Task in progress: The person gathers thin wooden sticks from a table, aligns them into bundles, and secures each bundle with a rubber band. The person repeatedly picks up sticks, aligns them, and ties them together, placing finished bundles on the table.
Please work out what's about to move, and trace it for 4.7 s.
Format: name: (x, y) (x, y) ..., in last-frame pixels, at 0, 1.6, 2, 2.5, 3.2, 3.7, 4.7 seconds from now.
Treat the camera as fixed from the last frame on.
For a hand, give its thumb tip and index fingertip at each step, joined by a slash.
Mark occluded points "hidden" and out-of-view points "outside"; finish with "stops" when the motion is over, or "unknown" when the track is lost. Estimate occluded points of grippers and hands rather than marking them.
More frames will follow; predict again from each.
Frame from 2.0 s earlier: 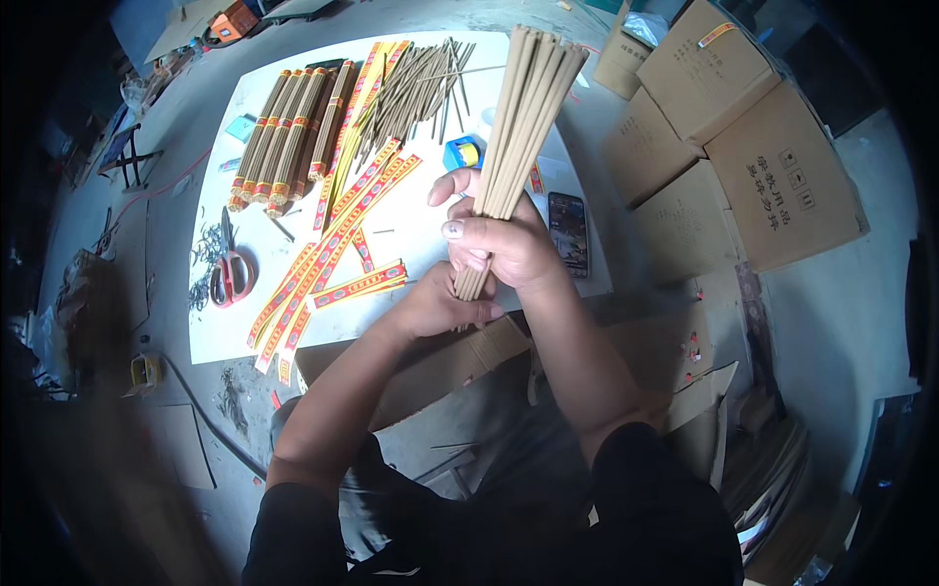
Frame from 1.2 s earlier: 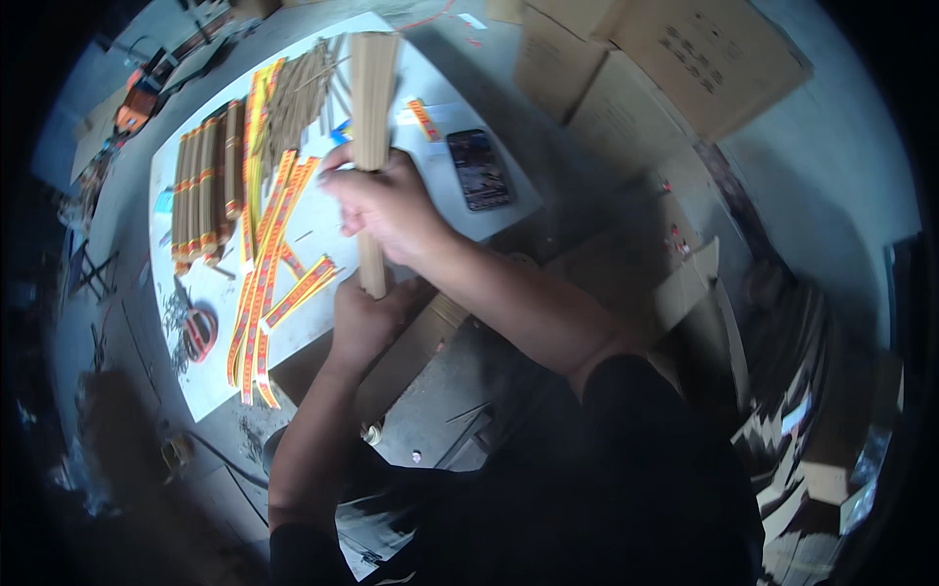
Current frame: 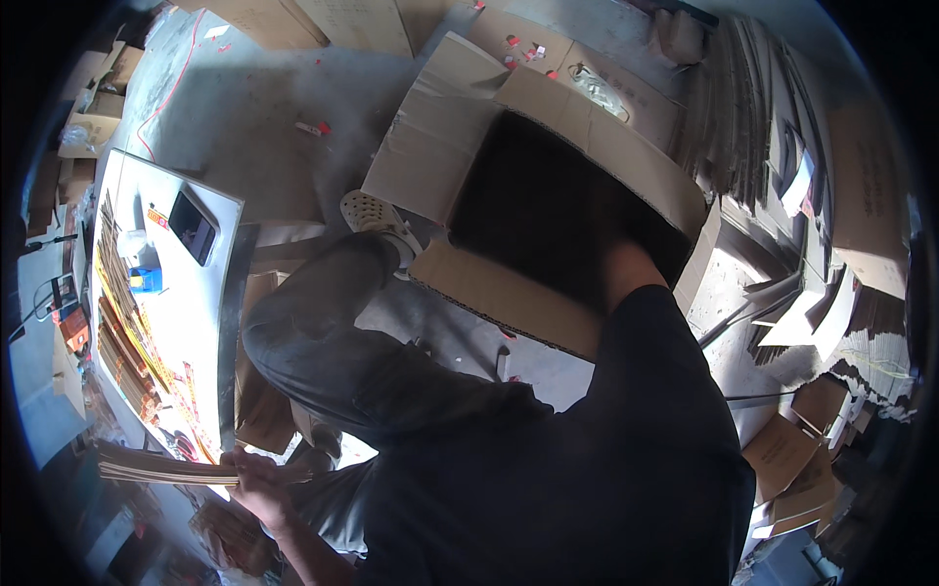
bundle of thin wooden sticks: (198, 472) (176, 446) (191, 484) (200, 474) (203, 450) (197, 453) (209, 440)
large handful of wooden sticks: hidden hidden hidden (600, 190) (641, 231) (192, 341) (180, 327)
left hand: (233, 450)/(244, 460) (233, 441)/(237, 444) (221, 455)/(230, 468) (216, 440)/(223, 447) (211, 424)/(221, 434) (206, 432)/(216, 439) (228, 417)/(237, 425)
right hand: (580, 201)/(589, 196) (587, 211)/(586, 195) (606, 197)/(601, 178) (609, 211)/(596, 177) (697, 310)/(657, 239) (219, 339)/(211, 315) (551, 143)/(554, 151)

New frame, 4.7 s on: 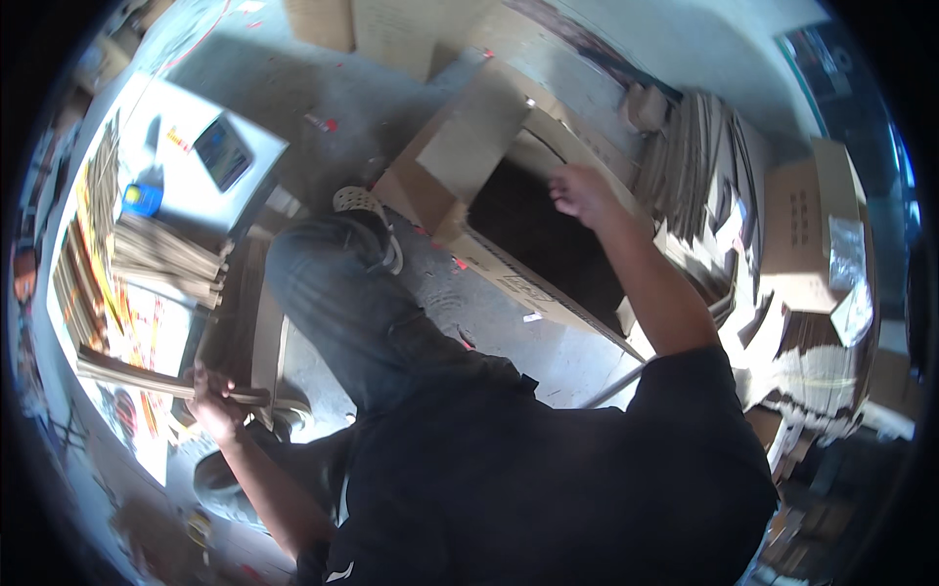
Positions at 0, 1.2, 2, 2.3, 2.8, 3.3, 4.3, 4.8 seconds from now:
right hand: (553, 170)/(554, 176) (526, 277)/(526, 269) (512, 279)/(509, 271) (515, 273)/(511, 265) (544, 276)/(540, 267) (554, 284)/(550, 273) (553, 277)/(548, 264) (560, 277)/(554, 262)

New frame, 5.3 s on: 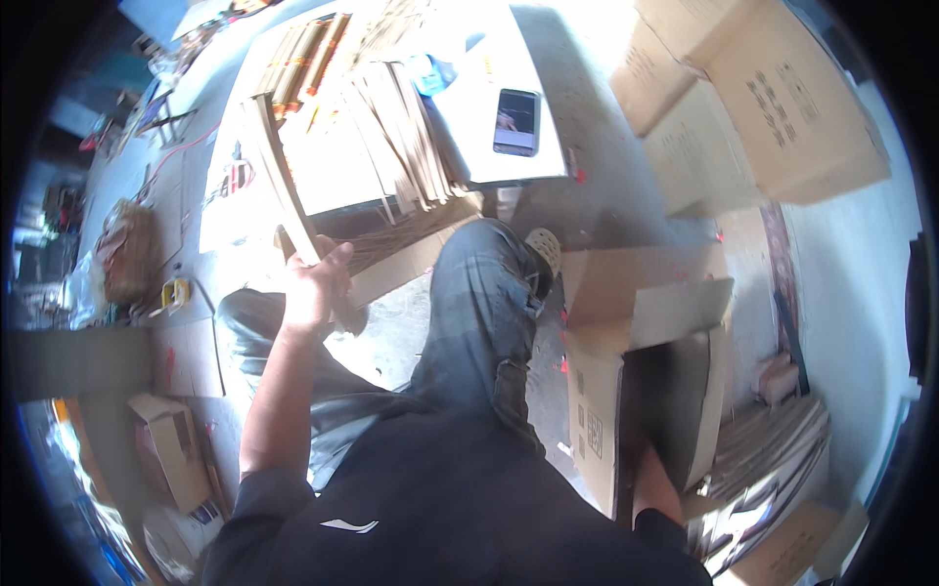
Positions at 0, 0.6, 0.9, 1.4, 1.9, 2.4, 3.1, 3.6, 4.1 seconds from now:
bundle of thin wooden sticks: (298, 220) (296, 215) (303, 210) (275, 160) (258, 156) (268, 153) (296, 148) (302, 154) (262, 151)
large handful of wooden sticks: (402, 136) (402, 136) (402, 136) (402, 136) (402, 136) (378, 122) (391, 105) (390, 102) (367, 104)
large handful of wooden sticks: hidden (658, 436) (677, 450) (660, 324) (389, 119) (360, 114) (386, 97) (391, 91) (379, 90)
left hand: (346, 245)/(341, 264) (341, 228)/(332, 245) (347, 221)/(338, 236) (316, 181)/(317, 209) (289, 160)/(285, 173) (300, 167)/(298, 173) (325, 173)/(329, 174) (322, 176)/(318, 184) (284, 162)/(282, 176)

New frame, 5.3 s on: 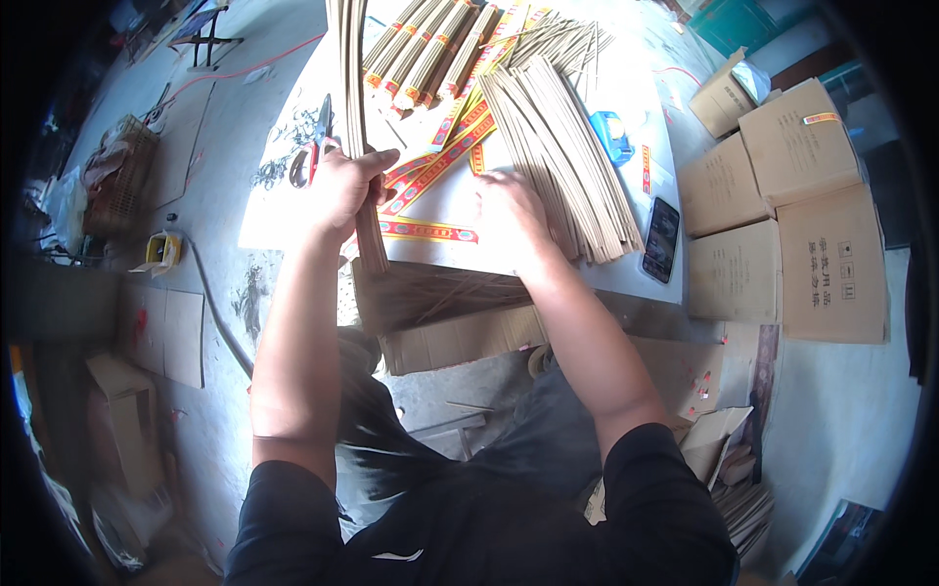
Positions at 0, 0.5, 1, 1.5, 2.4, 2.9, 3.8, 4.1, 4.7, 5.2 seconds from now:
bundle of thin wooden sticks: (354, 132) (369, 128) (474, 165) (482, 165) (481, 169) (479, 166) (468, 158) stops
small bunch of wooden sticks: hidden hidden (568, 157) (574, 158) (538, 176) (543, 172) (534, 166) (522, 164) (507, 163) (501, 163)
stack of short red and yellow labels: (427, 231) (405, 227) stops
left hand: (394, 153)/(376, 179) (412, 147)/(399, 161) (512, 190)/(504, 198) (521, 180)/(506, 197) (516, 173)/(517, 188) (510, 179)/(515, 181) (499, 168)/(505, 167) (503, 167)/(511, 169) (503, 177)/(503, 171) (504, 172)/(503, 169)
right hand: (479, 202)/(478, 188) (508, 173)/(516, 167) (575, 188)/(584, 187) (578, 183)/(573, 183) (525, 193)/(516, 197) (526, 185)/(521, 189) (512, 189)/(506, 182) (502, 193)/(497, 187) (498, 198)/(509, 204) (498, 194)/(507, 206)

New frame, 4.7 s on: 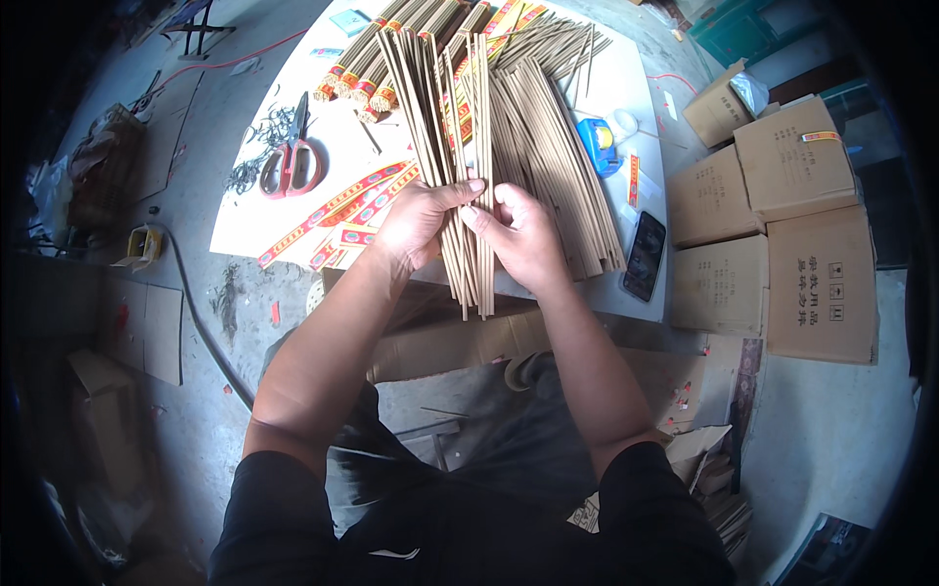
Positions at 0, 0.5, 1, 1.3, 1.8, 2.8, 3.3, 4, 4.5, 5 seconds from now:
small bunch of wooden sticks: hidden hidden hidden hidden (521, 188) (483, 168) (485, 172) (474, 177) stops
right hand: (471, 210)/(483, 216) (471, 206)/(480, 218) (473, 204)/(487, 221) (493, 194)/(497, 219) (511, 215)/(525, 210) (494, 218)/(487, 222) (489, 222)/(487, 226) (485, 215)/(484, 223) (484, 214)/(481, 217) (483, 211)/(480, 213)

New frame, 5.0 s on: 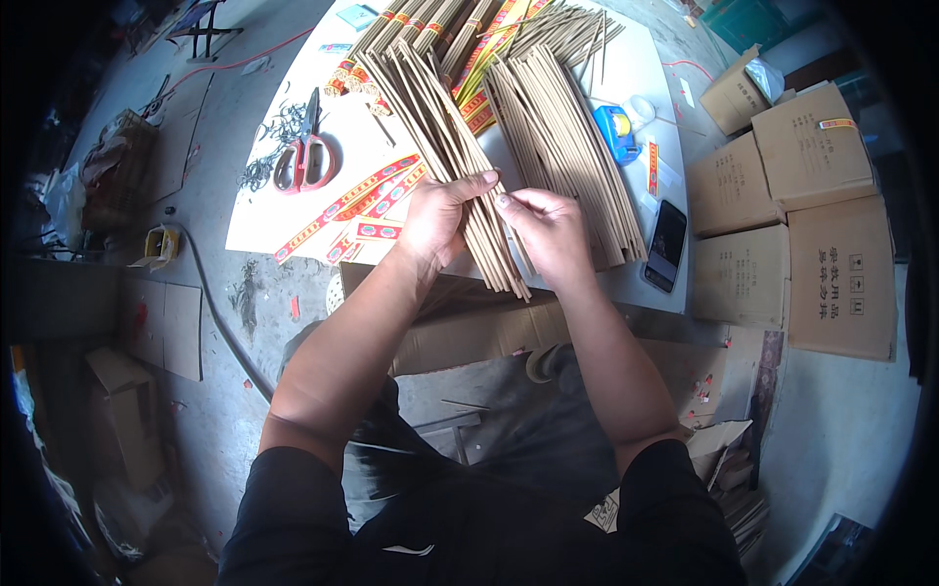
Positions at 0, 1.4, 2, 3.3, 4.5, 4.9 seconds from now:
bundle of thin wooden sticks: (458, 168) (453, 160) (680, 167) (609, 166) (583, 189) (589, 199)
left hand: (491, 179)/(488, 167) (460, 163)/(475, 156) (565, 243)/(562, 192) (557, 276)/(554, 248) (560, 291)/(556, 279) (579, 301)/(572, 288)
right hand: (501, 201)/(498, 203) (538, 190)/(517, 191) (595, 161)/(654, 84) (584, 147)/(591, 136) (570, 161)/(564, 142) (580, 169)/(560, 146)

